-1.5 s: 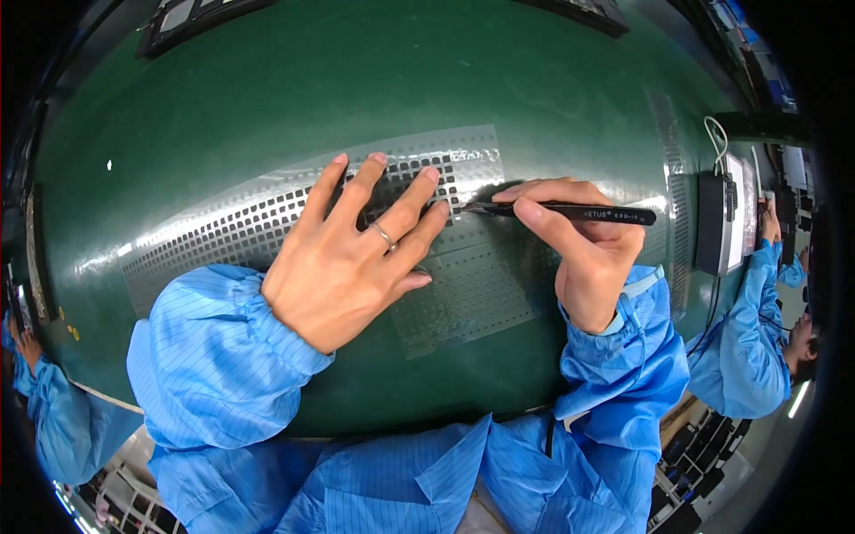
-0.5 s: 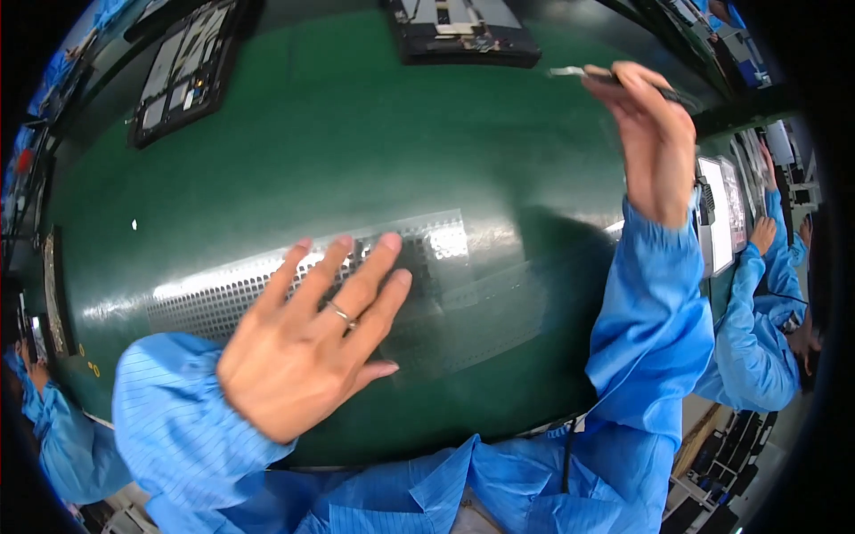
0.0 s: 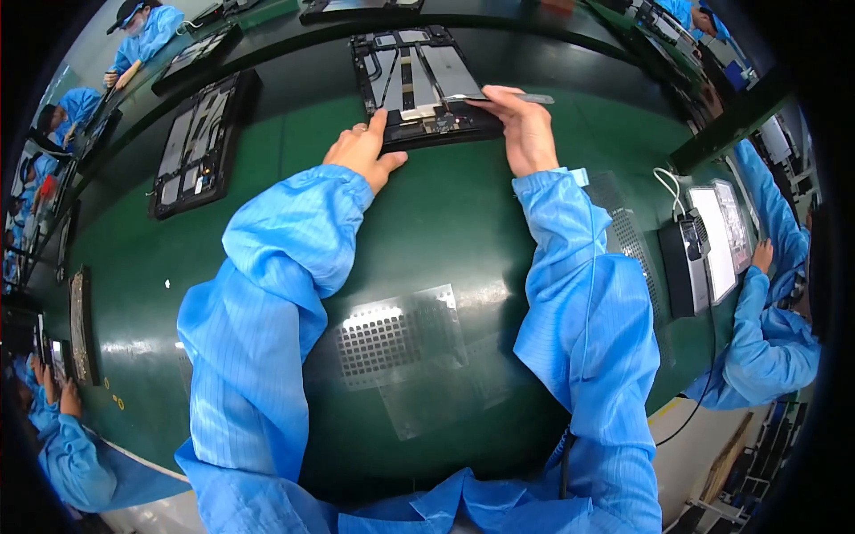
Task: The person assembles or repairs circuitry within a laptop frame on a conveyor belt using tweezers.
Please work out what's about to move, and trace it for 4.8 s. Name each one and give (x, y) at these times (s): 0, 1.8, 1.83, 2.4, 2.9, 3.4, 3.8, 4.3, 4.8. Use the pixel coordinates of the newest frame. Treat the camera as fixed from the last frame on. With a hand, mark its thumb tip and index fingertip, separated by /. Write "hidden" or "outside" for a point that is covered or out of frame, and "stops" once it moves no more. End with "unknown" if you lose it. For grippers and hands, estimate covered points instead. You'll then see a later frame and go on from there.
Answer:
black tweezers: (501, 97) (674, 373) (673, 374) (674, 382) (674, 389) (675, 390) (695, 376) (778, 244) (680, 156)
black laptop frame with circuitry: (422, 84) (531, 375) (526, 362) (517, 338) (510, 374) (511, 388) (548, 365) (646, 261) (583, 199)
right hand: (496, 90)/(493, 88) (665, 386)/(664, 350) (664, 386)/(663, 351) unknown

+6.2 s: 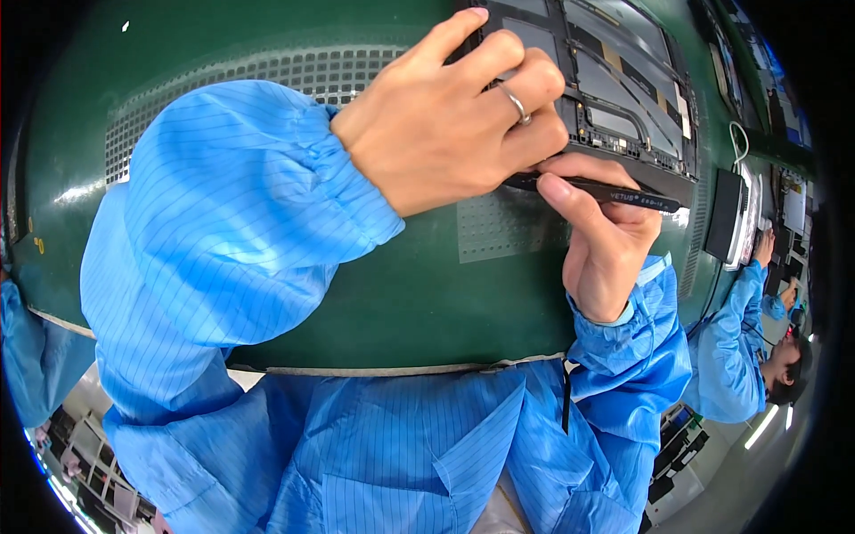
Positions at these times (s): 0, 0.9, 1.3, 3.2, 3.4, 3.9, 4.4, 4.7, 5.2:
black tweezers: (594, 191) (737, 196) (796, 168) (790, 180) (789, 216) (799, 257) hidden hidden hidden
black laptop frame with circuitry: (594, 93) (644, 52) (683, 70) (701, 91) (702, 93) (721, 94) hidden hidden hidden
narrow clear sheet of small black stickers: (695, 247) (695, 247) (695, 247) (695, 247) (695, 247) (695, 247) (695, 247) (695, 247) (748, 226)
empty clear backing film: (510, 227) (510, 227) (510, 227) (510, 227) (510, 227) (510, 227) (510, 227) (510, 227) (451, 260)
left hand: (515, 133)/(528, 102) (500, 105)/(611, 39) (563, 84)/(675, 4) (603, 115)/(699, 53) (597, 119)/(698, 50) (660, 71)/(694, 48) unknown
right hand: (553, 185)/(550, 172) (749, 206)/(740, 177) unknown

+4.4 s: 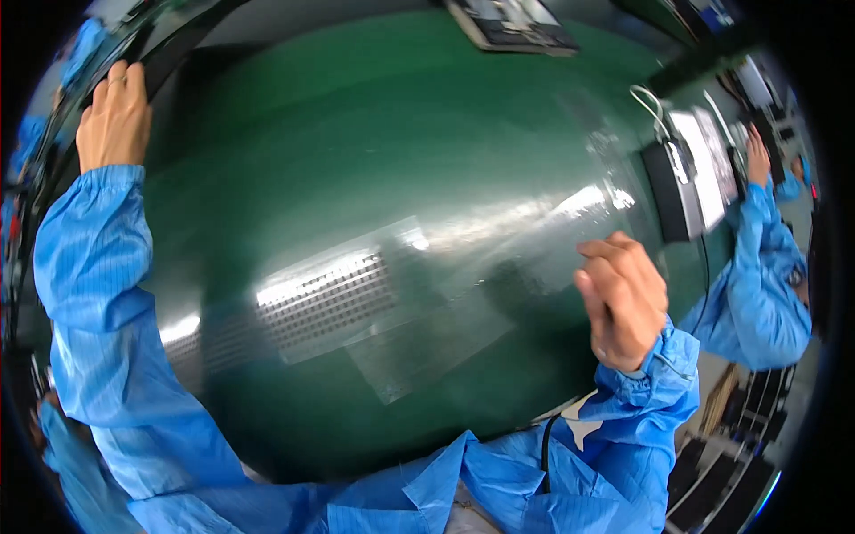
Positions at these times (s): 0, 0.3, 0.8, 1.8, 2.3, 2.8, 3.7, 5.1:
black tweezers: hidden hidden hidden (602, 404) (454, 379) (517, 365) (662, 312) (624, 143)
black laptop frame with circuitry: (167, 47) (209, 41) (129, 172) stops
black laptop frame with circuitry: (514, 24) (514, 24) (514, 24) (514, 24) (514, 24) hidden hidden (493, 133)
narrow clear sheet of small black stickers: (608, 160) (608, 160) (634, 212) (546, 350) (384, 370) (384, 390) (386, 432) (444, 387)
empty clear backing film: (427, 344) (427, 344) (397, 386) (57, 355) hidden hidden hidden hidden
left hand: (131, 106)/(131, 67) (216, 102)/(197, 64) (389, 479)/(422, 422) unknown
right hand: (576, 276)/(587, 262) (636, 264)/(639, 237) (640, 271)/(647, 250) (602, 384)/(596, 365) (447, 376)/(427, 357) (718, 276)/(747, 264) (656, 317)/(647, 308) (667, 129)/(646, 115)

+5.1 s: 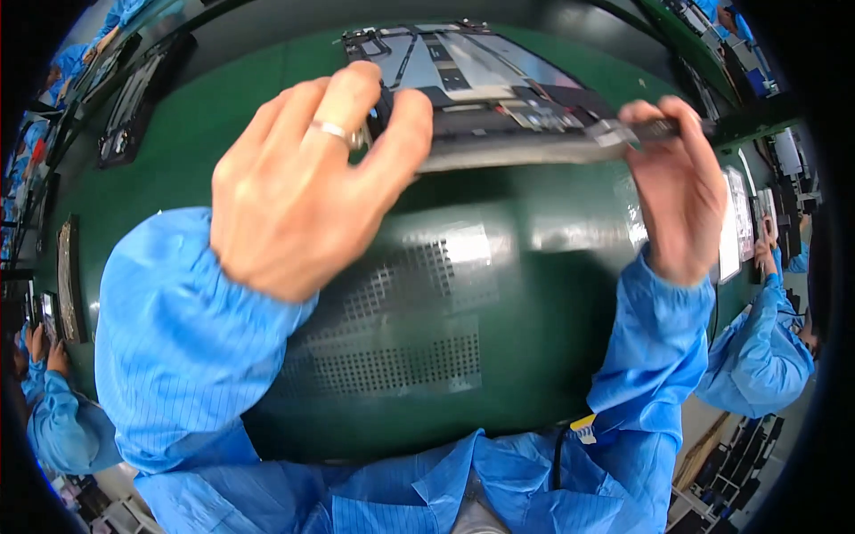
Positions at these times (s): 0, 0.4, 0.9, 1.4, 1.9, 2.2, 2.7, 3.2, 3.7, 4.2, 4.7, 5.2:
black tweezers: (641, 132) (687, 213) (580, 281) (552, 263) (552, 261) (552, 259) (682, 229) (710, 236) (702, 226) (701, 213) stops
black laptop frame with circuitry: (481, 93) (489, 151) (483, 178) (478, 192) (480, 190) (486, 172) (500, 122) (515, 138) (527, 138) (542, 130) (526, 132) (546, 127)
left hand: (361, 163)/(404, 98) (371, 237)/(423, 194) (416, 244)/(470, 201) (431, 255)/(475, 205) (419, 253)/(471, 204) unknown
right hand: (691, 122)/(666, 100) (729, 235)/(709, 210) (562, 289)/(560, 267) (543, 264)/(541, 254) (540, 264)/(539, 249) (549, 258)/(546, 253) (719, 236)/(705, 200) (727, 250)/(719, 189) (725, 240)/(706, 192) (725, 229)/(712, 180) unknown

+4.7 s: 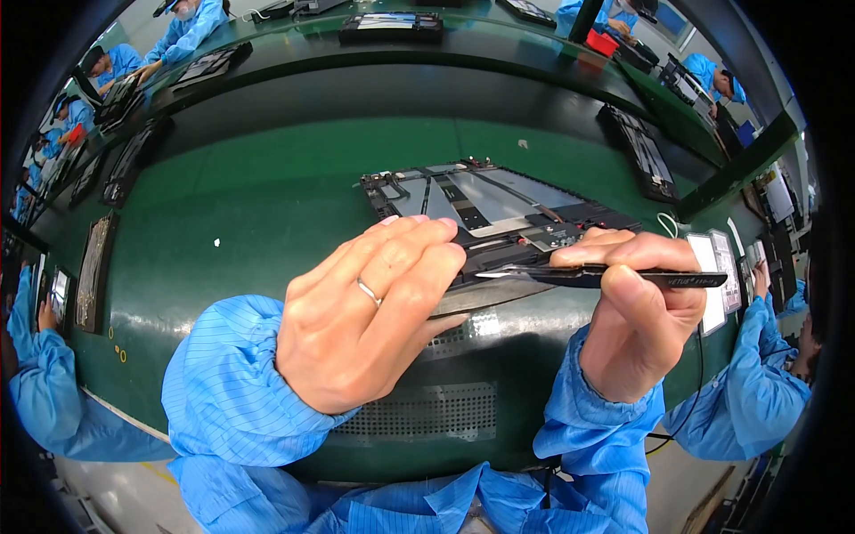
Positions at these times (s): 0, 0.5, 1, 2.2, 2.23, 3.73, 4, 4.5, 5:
black tweezers: (604, 275) (604, 275) (713, 210) (555, 404) (551, 408) (549, 381) (563, 376) (614, 292) (611, 280)
black laptop frame with circuitry: (492, 230) (497, 229) (605, 196) (523, 300) (526, 305) (494, 320) (496, 306) (530, 282) (516, 283)
left hand: (436, 317)/(453, 248) (426, 297)/(471, 277) (545, 295)/(582, 183) (448, 342)/(493, 311) (460, 346)/(503, 319) (448, 366)/(476, 344) (469, 365)/(467, 363) (424, 353)/(447, 304) (430, 359)/(453, 305)

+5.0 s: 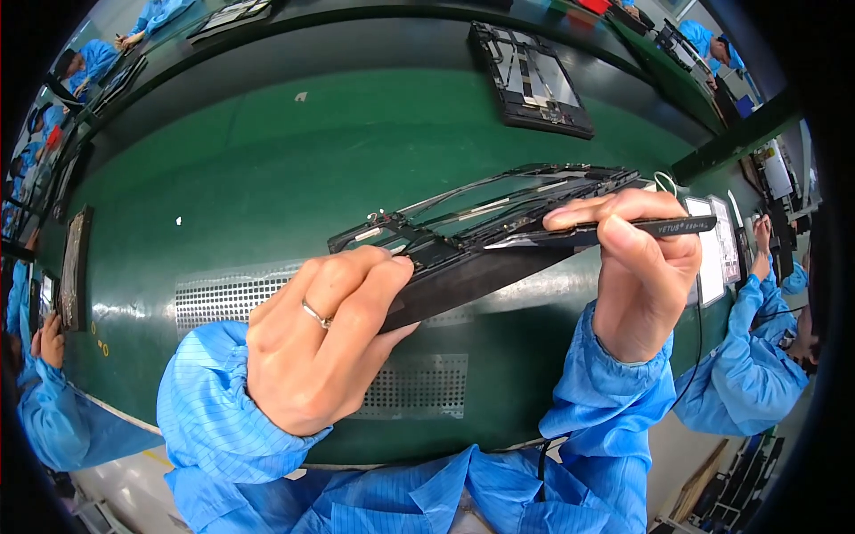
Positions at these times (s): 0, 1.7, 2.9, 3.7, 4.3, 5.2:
black tweezers: (601, 234) (553, 244) (595, 256) (530, 255) (484, 281) (490, 280)
black laptop frame with circuitry: (481, 234) hidden (415, 252) (263, 81) (253, 150) (253, 150)
right hand: (620, 230)/(603, 208) (569, 240)/(552, 220) (643, 258)/(627, 225) (505, 250)/(512, 238) (467, 287)/(467, 272) (476, 281)/(476, 273)

